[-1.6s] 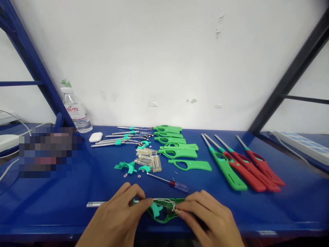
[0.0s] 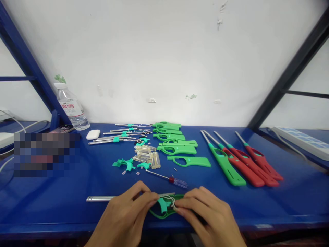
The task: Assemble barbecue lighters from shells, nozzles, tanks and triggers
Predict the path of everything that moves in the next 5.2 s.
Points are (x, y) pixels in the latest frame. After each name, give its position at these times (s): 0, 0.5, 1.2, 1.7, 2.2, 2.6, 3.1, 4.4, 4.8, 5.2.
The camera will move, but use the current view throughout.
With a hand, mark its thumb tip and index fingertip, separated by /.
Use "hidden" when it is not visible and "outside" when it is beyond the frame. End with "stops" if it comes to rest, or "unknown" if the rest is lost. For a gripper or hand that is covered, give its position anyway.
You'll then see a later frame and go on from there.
left hand: (149, 196)/(162, 200) (143, 196)/(160, 196) (142, 199)/(162, 197) (144, 200)/(161, 197) (151, 207)/(164, 198) (156, 208)/(164, 200) (157, 209)/(164, 200) (153, 215)/(162, 208) (155, 212)/(163, 200) (153, 208)/(161, 202)

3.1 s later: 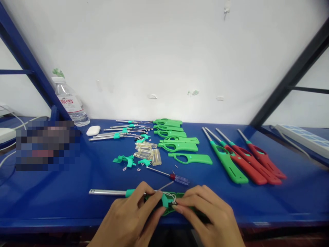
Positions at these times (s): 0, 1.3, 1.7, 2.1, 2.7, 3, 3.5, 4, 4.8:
metal nozzle with teal collar: (120, 193) (118, 195) (116, 196) stops
clear plastic fuel tank: (159, 156) (159, 156) (159, 156) (159, 156) (159, 156) (159, 156) (159, 156) (168, 162) (173, 153)
small metal valve clip: (139, 169) (139, 169) (139, 169) (139, 169) (139, 169) (139, 169) (139, 169) (138, 170) (147, 157)
left hand: (158, 206)/(164, 197) (154, 211)/(162, 204) (155, 208)/(164, 197) (154, 204)/(162, 198) (132, 160)/(138, 163) (135, 161)/(140, 161) (134, 160)/(138, 162) (135, 167)/(137, 172) (143, 157)/(146, 161)
right hand: (178, 203)/(176, 205) (179, 200)/(177, 205) (180, 207)/(174, 207) (183, 206)/(176, 205) (179, 165)/(175, 166) (174, 167)/(169, 169) (167, 168)/(156, 161) (170, 164)/(167, 161) (180, 156)/(168, 150)

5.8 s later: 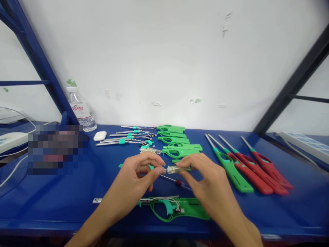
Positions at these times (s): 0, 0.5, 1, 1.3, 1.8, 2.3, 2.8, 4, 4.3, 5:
metal nozzle with teal collar: (125, 200) (125, 200) (125, 200) (125, 200) (118, 200) (117, 200) (118, 199) (119, 199) stops
clear plastic fuel tank: (177, 169) (171, 169) (171, 169) (191, 163) (192, 183) (190, 185) (187, 186) stops
left hand: (168, 166)/(165, 167) (171, 169)/(148, 172) (171, 168)/(149, 172) (172, 183)/(175, 185) (173, 192)/(175, 200) (170, 189)/(175, 195) (172, 190)/(178, 197) stops
right hand: (182, 168)/(179, 169) (181, 167)/(171, 172) (182, 166)/(172, 170) (197, 170)/(185, 157) (196, 180)/(190, 188) (186, 185)/(180, 188) (183, 186)/(178, 190) (182, 188)/(177, 191) stops

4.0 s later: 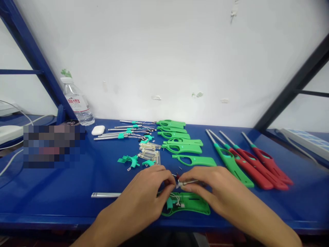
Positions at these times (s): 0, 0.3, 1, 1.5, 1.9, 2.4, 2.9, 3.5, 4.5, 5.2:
metal nozzle with teal collar: (118, 195) (119, 195) (119, 195) (119, 195) (118, 195) (118, 195) (118, 195) (101, 195) (107, 195) (112, 194)
clear plastic fuel tank: (188, 183) (189, 183) (188, 183) (189, 183) (188, 183) (188, 184) (189, 184) (191, 191) (191, 195) (193, 194)
left hand: (172, 183)/(176, 192) (173, 183)/(177, 192) (173, 183)/(177, 193) (173, 183)/(177, 192) (171, 180)/(173, 188) (171, 180)/(173, 191) (173, 180)/(175, 189) (157, 195)/(162, 200) (156, 195)/(159, 205) (152, 194)/(164, 203)
right hand: (183, 183)/(178, 186) (182, 185)/(178, 187) (181, 183)/(177, 186) (181, 187)/(178, 188) (182, 187)/(176, 186) (182, 187)/(176, 187) (182, 188)/(177, 185) (184, 194)/(182, 198) (185, 199)/(183, 199) (189, 197)/(186, 199)

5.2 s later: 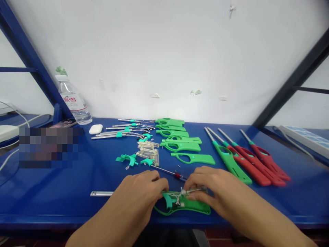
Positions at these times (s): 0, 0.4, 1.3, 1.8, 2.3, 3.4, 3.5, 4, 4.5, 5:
green lighter shell half: (181, 202) (182, 203) (183, 207) (182, 194) (182, 195) (180, 194) stops
metal nozzle with teal collar: (109, 193) (111, 194) (114, 191) (121, 182) (122, 179) (127, 180) (126, 180) (127, 179) (113, 178) (147, 182)
teal plastic trigger: (168, 200) (168, 200) (167, 204) (168, 192) (167, 191) (167, 186) (167, 186) (167, 188) stops
clear plastic fuel tank: (192, 191) (189, 195) (188, 201) (187, 189) (187, 190) (186, 190) (186, 190) (186, 190) (188, 189) (189, 189)
left hand: (150, 192)/(163, 201) (149, 195)/(165, 201) (144, 200)/(164, 206) (149, 187)/(165, 195) (147, 187)/(167, 191) (157, 199)/(180, 197) (158, 199)/(181, 194) (160, 198)/(182, 195) (157, 182)/(168, 188) (144, 177)/(153, 182)
right hand: (188, 194)/(184, 196) (185, 196)/(181, 201) (191, 204)/(177, 203) (191, 191)/(181, 189) (192, 192)/(185, 188) (193, 191)/(191, 193) (194, 192)/(191, 193) (193, 191)/(191, 193) (191, 180)/(189, 186) (197, 165)/(191, 162)

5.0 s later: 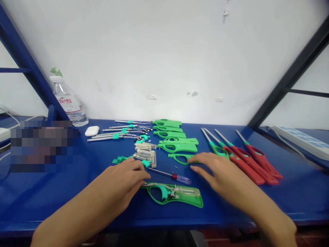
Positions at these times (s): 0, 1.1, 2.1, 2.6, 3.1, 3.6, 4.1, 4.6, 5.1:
metal nozzle with teal collar: (144, 185) (108, 180) (110, 181) (112, 181) (113, 186) (114, 186) (108, 186) (96, 185) (96, 185)
green lighter shell half: (190, 158) (190, 158) (190, 158) (193, 163) (191, 162) (193, 157) (188, 175) (178, 193) (178, 193)
left hand: (140, 179)/(150, 184) (153, 184)/(163, 192) (151, 184)/(157, 192) (151, 183)/(156, 191) (148, 184)/(159, 192) (149, 184)/(158, 192) (152, 190)/(159, 196) (141, 190)/(152, 195) (142, 188)/(152, 191)
right hand: (194, 166)/(187, 163) (183, 177)/(180, 174) (170, 195)/(167, 199) (189, 164)/(183, 165) (194, 163)/(189, 159) (194, 163)/(187, 150) (188, 181)/(181, 169) (178, 203)/(170, 193) (178, 206)/(170, 196)

